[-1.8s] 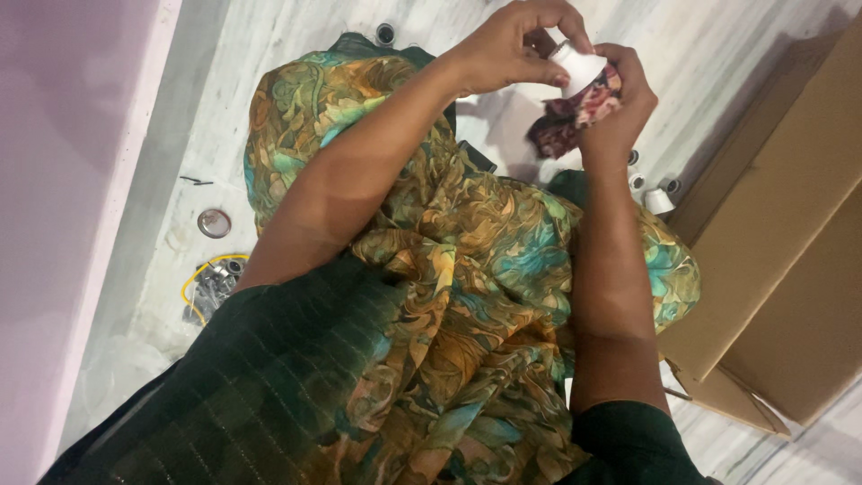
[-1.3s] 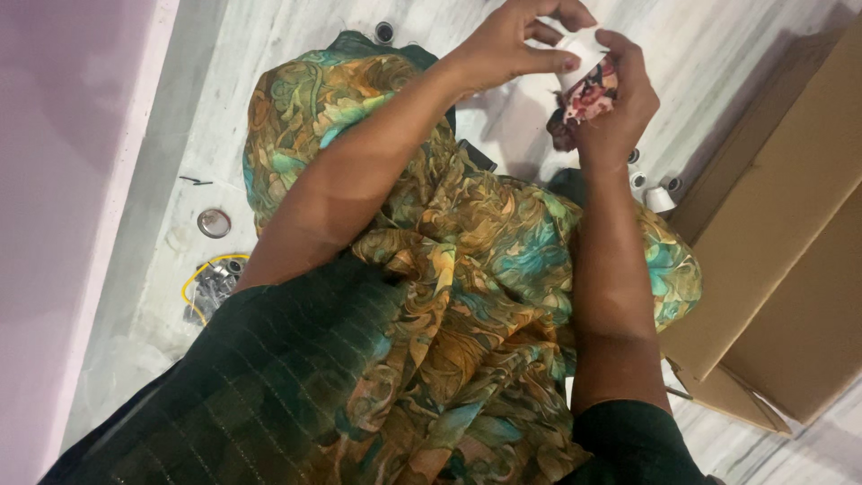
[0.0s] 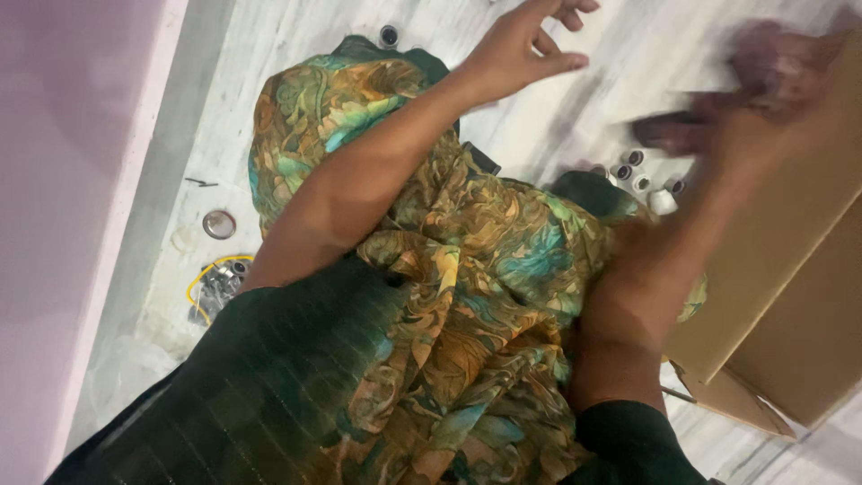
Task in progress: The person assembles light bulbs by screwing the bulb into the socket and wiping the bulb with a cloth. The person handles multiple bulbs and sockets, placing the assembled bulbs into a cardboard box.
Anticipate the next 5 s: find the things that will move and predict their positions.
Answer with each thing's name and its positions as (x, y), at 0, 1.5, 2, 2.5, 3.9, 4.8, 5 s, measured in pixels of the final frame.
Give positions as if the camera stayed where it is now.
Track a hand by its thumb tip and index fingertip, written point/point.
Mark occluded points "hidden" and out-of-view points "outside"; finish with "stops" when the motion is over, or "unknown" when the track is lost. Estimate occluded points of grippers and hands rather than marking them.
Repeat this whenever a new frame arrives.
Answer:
pink patterned cloth: (748, 84) (592, 86) (596, 75) (555, 72) (579, 83) (593, 78) (586, 73)
white plastic bulb housing: hidden (563, 34) (563, 55) hidden (578, 10) (568, 58) (558, 58)
left hand: (574, 63)/(577, 11) (544, 42)/(567, 17) (550, 53)/(551, 38) (540, 64)/(558, 47) (567, 49)/(562, 32) (574, 41)/(577, 36) (571, 33)/(562, 51)
right hand: (683, 78)/(706, 55) (581, 82)/(585, 46) (592, 81)/(619, 28) (534, 96)/(588, 29) (609, 45)/(597, 41) (576, 69)/(586, 55) (568, 63)/(604, 28)

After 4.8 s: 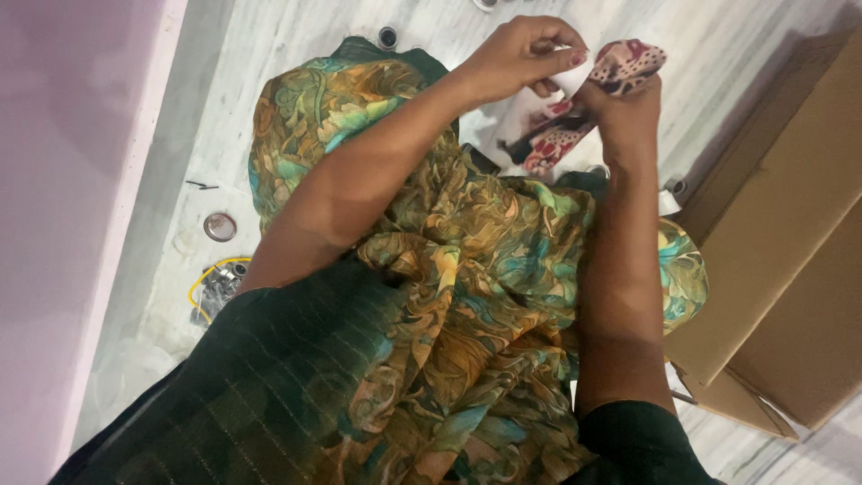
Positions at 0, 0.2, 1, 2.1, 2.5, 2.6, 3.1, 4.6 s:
pink patterned cloth: (597, 92) (589, 87) (600, 93) (603, 94) (602, 94) (603, 94) (602, 96) (638, 95)
white plastic bulb housing: (571, 73) (561, 74) (578, 69) (585, 67) (589, 66) (589, 66) (586, 67) hidden
left hand: (577, 56)/(579, 51) (573, 48)/(565, 65) (579, 51)/(569, 55) (580, 52)/(575, 48) (574, 71)/(590, 38) (575, 69)/(591, 37) (571, 79)/(591, 40) (551, 49)/(540, 25)
right hand: (579, 83)/(589, 69) (571, 78)/(606, 44) (588, 71)/(595, 51) (586, 64)/(602, 49) (584, 66)/(600, 51) (587, 64)/(603, 49) (589, 70)/(603, 50) (620, 86)/(629, 64)

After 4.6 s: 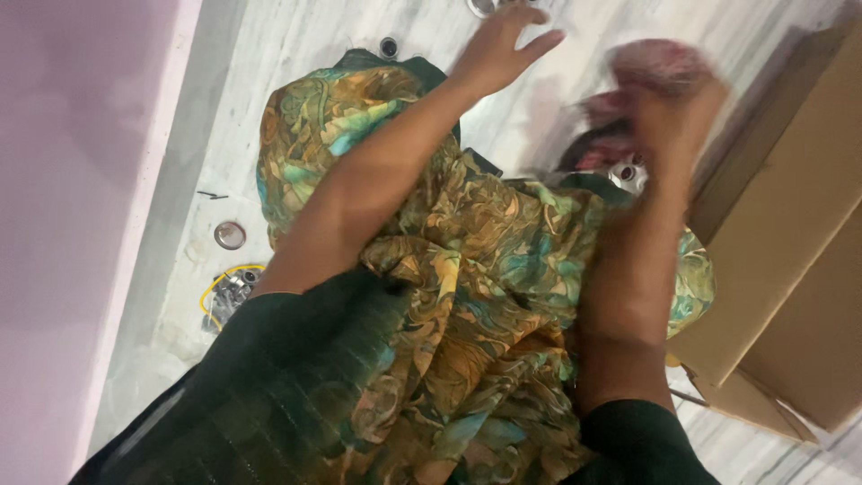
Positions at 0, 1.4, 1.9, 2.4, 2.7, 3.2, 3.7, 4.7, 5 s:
pink patterned cloth: (638, 92) (609, 92) (544, 76) (608, 87) (632, 75) (556, 92) (578, 112) (596, 127) (629, 106)
white plastic bulb housing: (483, 5) (570, 74) (582, 63) (595, 52) (580, 51) (581, 56) (582, 61) (602, 56) (583, 53)
left hand: (551, 46)/(540, 22) (571, 48)/(577, 50) (547, 24)/(575, 34) (575, 86)/(587, 66) (573, 60)/(570, 44) (556, 61)/(579, 42) (571, 81)/(572, 67) (570, 76)/(573, 60) (567, 74)/(560, 63)
right hand: (620, 83)/(629, 61) (596, 79)/(633, 57) (535, 92)/(576, 41) (615, 71)/(619, 67) (633, 74)/(642, 57) (546, 89)/(611, 35) (562, 102)/(601, 39) (603, 89)/(591, 80) (650, 78)/(647, 71)

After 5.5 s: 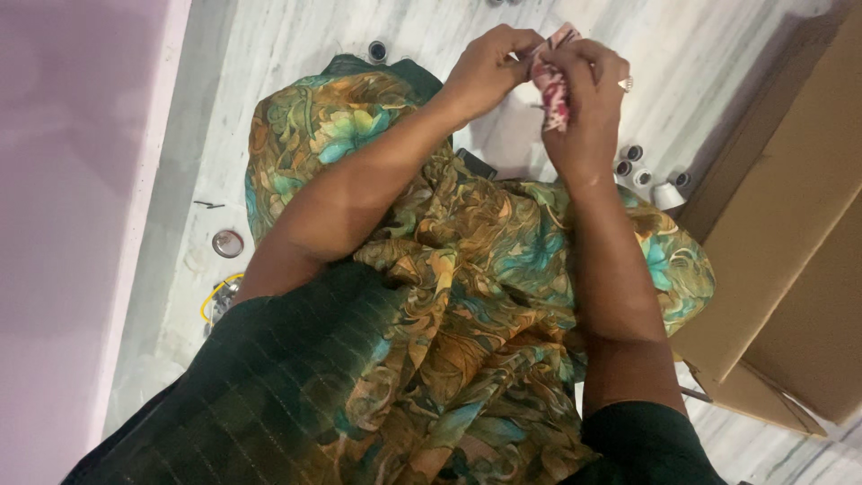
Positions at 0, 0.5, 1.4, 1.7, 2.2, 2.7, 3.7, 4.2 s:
pink patterned cloth: (554, 81) (566, 79) (573, 82) (575, 95) (572, 108) (570, 146) (576, 97) (569, 120)
white plastic bulb housing: hidden hidden (550, 51) (558, 57) (572, 58) (566, 69) (543, 96) (555, 86)
left hand: (538, 60)/(544, 44) (541, 65)/(546, 45) (546, 62)/(549, 42) (549, 76)/(549, 48) (555, 85)/(573, 69) (559, 103)/(572, 86) (557, 77)/(551, 89) (559, 108)/(581, 80)
right hand: (555, 75)/(560, 62) (562, 69)/(563, 46) (562, 63)/(578, 25) (571, 70)/(587, 34) (604, 54)/(581, 45) (601, 53)/(579, 56) (552, 86)/(578, 51) (558, 80)/(570, 60)

